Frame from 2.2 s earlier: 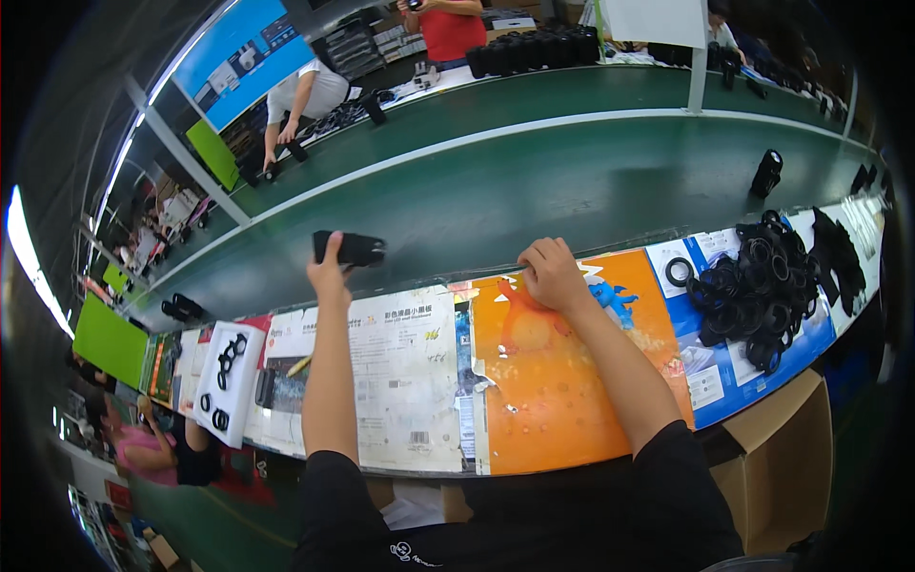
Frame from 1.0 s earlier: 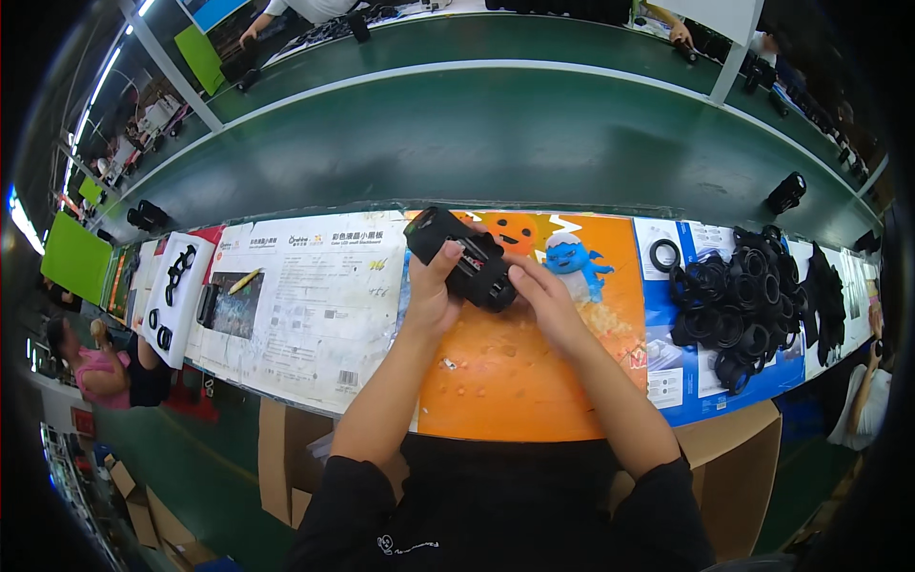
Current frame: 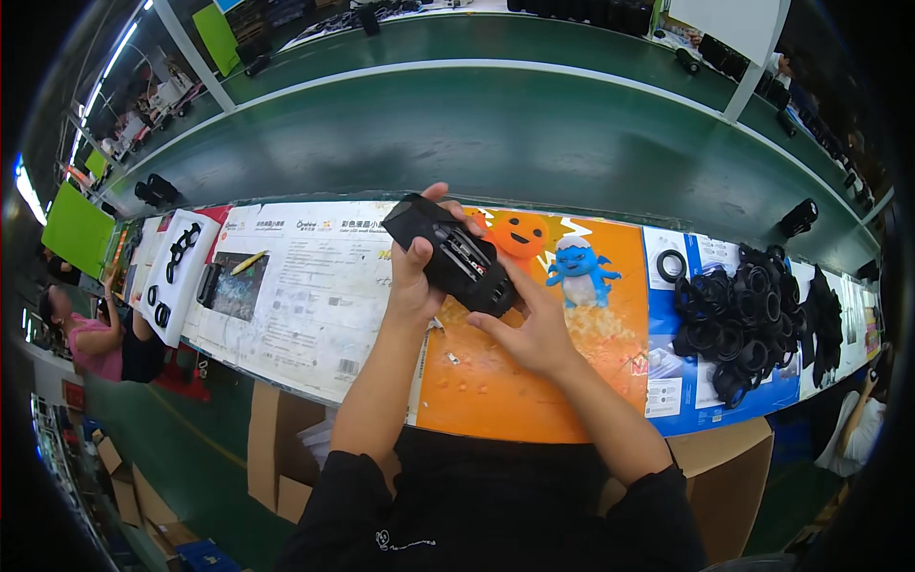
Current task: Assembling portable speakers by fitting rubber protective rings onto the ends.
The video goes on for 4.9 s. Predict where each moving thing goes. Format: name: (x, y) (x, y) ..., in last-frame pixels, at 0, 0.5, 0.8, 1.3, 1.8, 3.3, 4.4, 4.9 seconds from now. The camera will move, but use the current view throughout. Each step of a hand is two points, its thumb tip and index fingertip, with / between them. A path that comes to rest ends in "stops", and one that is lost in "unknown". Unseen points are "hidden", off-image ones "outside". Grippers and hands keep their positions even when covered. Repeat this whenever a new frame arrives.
black cylindrical portable speaker: (450, 255) (456, 261) (456, 264) (459, 268) (465, 266) (483, 265) (498, 278) (500, 279)
black rubber protective ring: (672, 266) (672, 266) (672, 266) (672, 266) (672, 266) (571, 261) (501, 246) (498, 249)
left hand: (428, 240)/(444, 188) (450, 263)/(463, 208) (448, 272)/(467, 216) (459, 287)/(475, 218) (461, 265)/(478, 223) (492, 255)/(492, 223) (524, 286)/(518, 237) (524, 278)/(519, 230)
right hand: (473, 321)/(500, 252) (468, 324)/(498, 262) (468, 325)/(501, 264) (466, 330)/(497, 263) (463, 328)/(498, 263) (579, 263)/(582, 256) (527, 241)/(527, 242) (529, 259)/(500, 234)

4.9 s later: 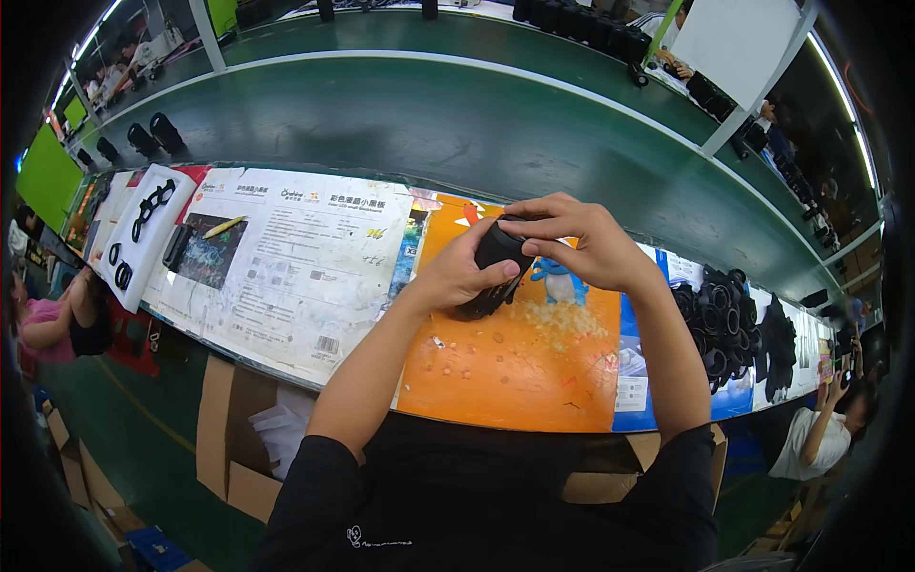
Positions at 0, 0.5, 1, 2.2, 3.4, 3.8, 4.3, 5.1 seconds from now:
black cylindrical portable speaker: (493, 267) (498, 265) (498, 266) (535, 289) (457, 234) (494, 211) (558, 161) (553, 167)
black rubber protective ring: (515, 233) (516, 227) (515, 223) hidden (456, 189) (470, 187) (578, 158) (569, 145)
left hand: (522, 267)/(512, 224) (522, 267)/(515, 226) (529, 261)/(521, 229) (553, 318)/(538, 265) (421, 180)/(474, 200) (457, 194)/(470, 178) (512, 265)/(494, 214) (508, 266)/(491, 213)
right hand: (529, 250)/(505, 223) (533, 252)/(507, 226) (533, 256)/(503, 228) (519, 239)/(513, 259) (502, 229)/(491, 222) (542, 214)/(520, 205) (570, 156)/(580, 133) (547, 183)/(546, 153)

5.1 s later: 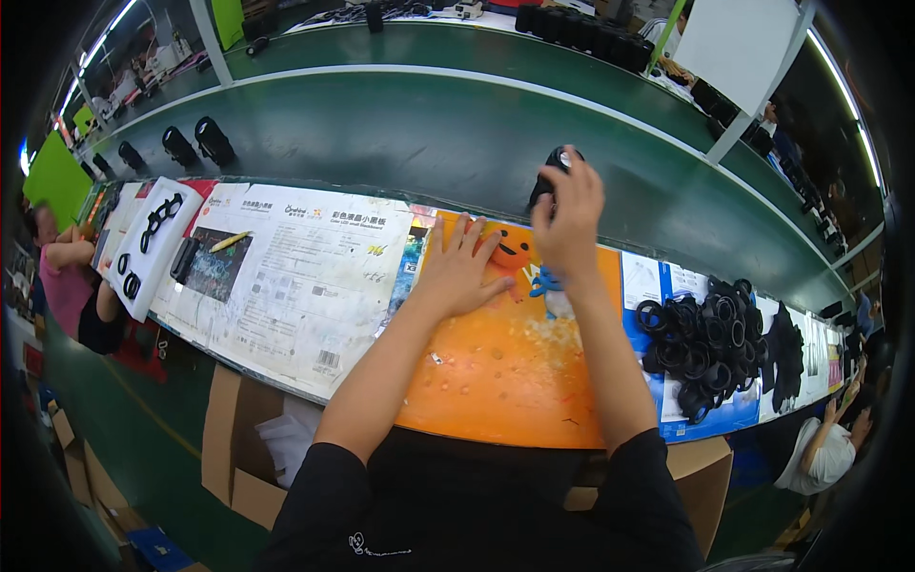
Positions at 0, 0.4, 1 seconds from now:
black cylindrical portable speaker: (552, 182) (581, 187) (581, 187)
black rubber protective ring: (566, 159) (592, 168) (592, 168)
right hand: (545, 198)/(543, 168) (401, 270)/(402, 246) (419, 267)/(418, 264)

